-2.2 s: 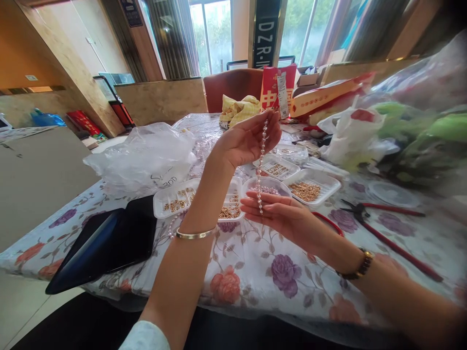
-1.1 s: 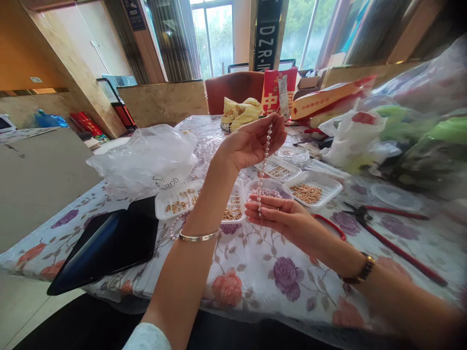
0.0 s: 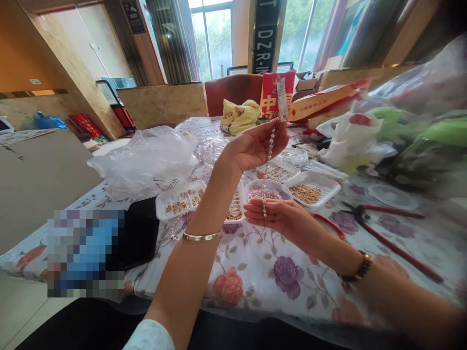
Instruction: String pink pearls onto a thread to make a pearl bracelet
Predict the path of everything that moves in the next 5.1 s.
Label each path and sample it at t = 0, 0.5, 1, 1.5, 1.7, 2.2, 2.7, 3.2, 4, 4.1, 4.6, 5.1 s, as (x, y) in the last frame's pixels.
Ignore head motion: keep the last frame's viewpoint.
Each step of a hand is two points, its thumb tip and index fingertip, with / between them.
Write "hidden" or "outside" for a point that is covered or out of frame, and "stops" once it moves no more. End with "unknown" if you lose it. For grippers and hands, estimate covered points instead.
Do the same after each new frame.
pink pearl strand on thread: (266, 175) (266, 175) (267, 173) (271, 175) (274, 175) (277, 180) (279, 182) (282, 185) (283, 190) (284, 190) (283, 195) (283, 197)
left hand: (271, 125)/(282, 119) (269, 125)/(281, 118) (269, 126)/(281, 118) (279, 127)/(291, 119) (283, 128)/(296, 120) (288, 132)/(299, 122) (294, 137)/(306, 124) (294, 143)/(310, 129) (302, 145)/(314, 133) (302, 146)/(311, 137) (303, 152)/(314, 145) (306, 157)/(313, 153)
right hand: (266, 203)/(253, 202) (267, 208)/(253, 201) (267, 208)/(253, 199) (269, 201)/(254, 202) (271, 201)/(257, 204) (279, 196)/(259, 199) (280, 194)/(261, 198) (281, 190)/(263, 193) (286, 185)/(268, 188) (286, 186)/(269, 188) (288, 185)/(274, 187) (288, 185)/(275, 186)

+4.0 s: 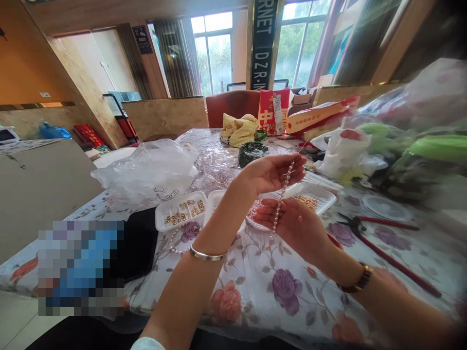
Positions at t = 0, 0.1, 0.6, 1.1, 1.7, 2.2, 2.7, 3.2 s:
pink pearl strand on thread: (280, 202) (280, 202) (281, 208) (280, 209) (280, 213) (282, 215) (285, 216) (287, 218)
left hand: (296, 160)/(307, 149) (297, 161)/(304, 153) (297, 167)/(308, 160) (301, 171)/(307, 168) (307, 174)/(309, 178) (307, 178)/(307, 181) (306, 181)/(306, 185) (305, 183)/(304, 189)
right hand: (283, 198)/(266, 201) (283, 199)/(266, 201) (285, 198)/(271, 200) (285, 198)/(272, 199) (288, 194)/(276, 198) (291, 192)/(278, 194) (292, 190)/(281, 193) (297, 186)/(278, 195)

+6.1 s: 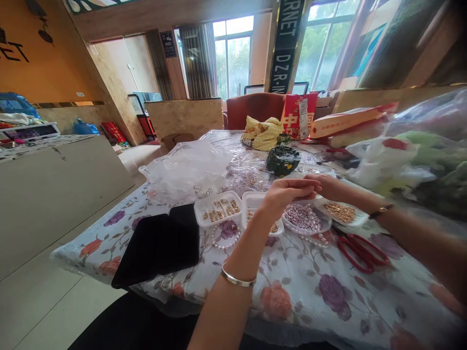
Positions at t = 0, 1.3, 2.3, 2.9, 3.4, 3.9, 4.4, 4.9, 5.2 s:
pink pearl strand on thread: (315, 241) (326, 237) (330, 240) stops
left hand: (317, 188)/(322, 184) (335, 192)/(328, 188) (366, 216)/(378, 211) (362, 215)/(376, 208) (362, 217)/(372, 209) stops

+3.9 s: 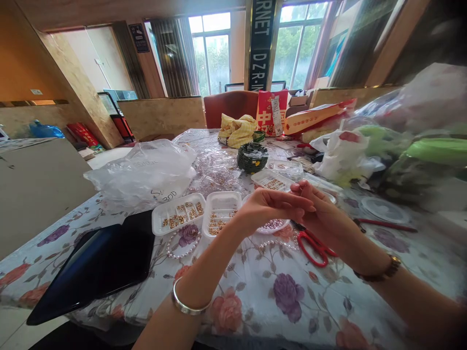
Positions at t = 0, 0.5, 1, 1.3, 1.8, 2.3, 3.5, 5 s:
left hand: (304, 216)/(313, 207) (304, 216)/(313, 207) (303, 214)/(313, 206) (303, 214)/(313, 206) (298, 203)/(297, 198) (299, 205)/(292, 197) (297, 203)/(299, 196) (298, 206)/(301, 198)
right hand: (305, 183)/(298, 192) (306, 183)/(298, 191) (303, 186)/(299, 190) (305, 183)/(298, 189) (305, 186)/(304, 187) (298, 209)/(302, 213) (302, 193)/(299, 191) (304, 185)/(301, 180)

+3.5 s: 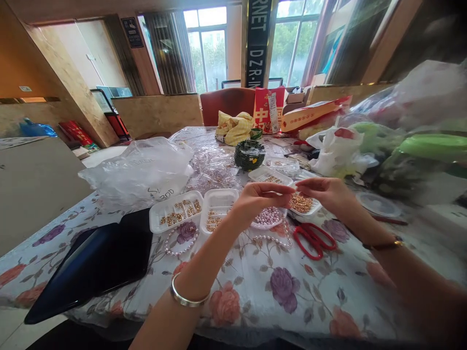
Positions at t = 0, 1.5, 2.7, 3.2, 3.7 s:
left hand: (292, 199)/(294, 192) (293, 201)/(296, 193) (295, 209)/(298, 201) stops
right hand: (298, 189)/(295, 187) (300, 181)/(297, 177) (313, 172)/(313, 168) (325, 191)/(319, 167) (323, 178)/(316, 169)

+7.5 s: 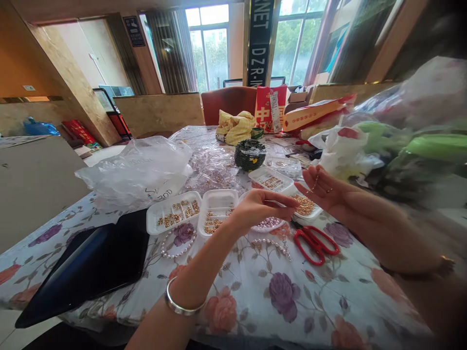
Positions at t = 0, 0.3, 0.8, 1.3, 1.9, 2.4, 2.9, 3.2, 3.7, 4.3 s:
left hand: (297, 214)/(300, 205) (298, 215)/(305, 203) (301, 216)/(309, 201) (301, 198)/(301, 183) (298, 198)/(300, 184) (309, 210)/(311, 197) (309, 210)/(311, 197) (309, 210)/(312, 196) (307, 210)/(311, 197) (303, 211)/(309, 195)

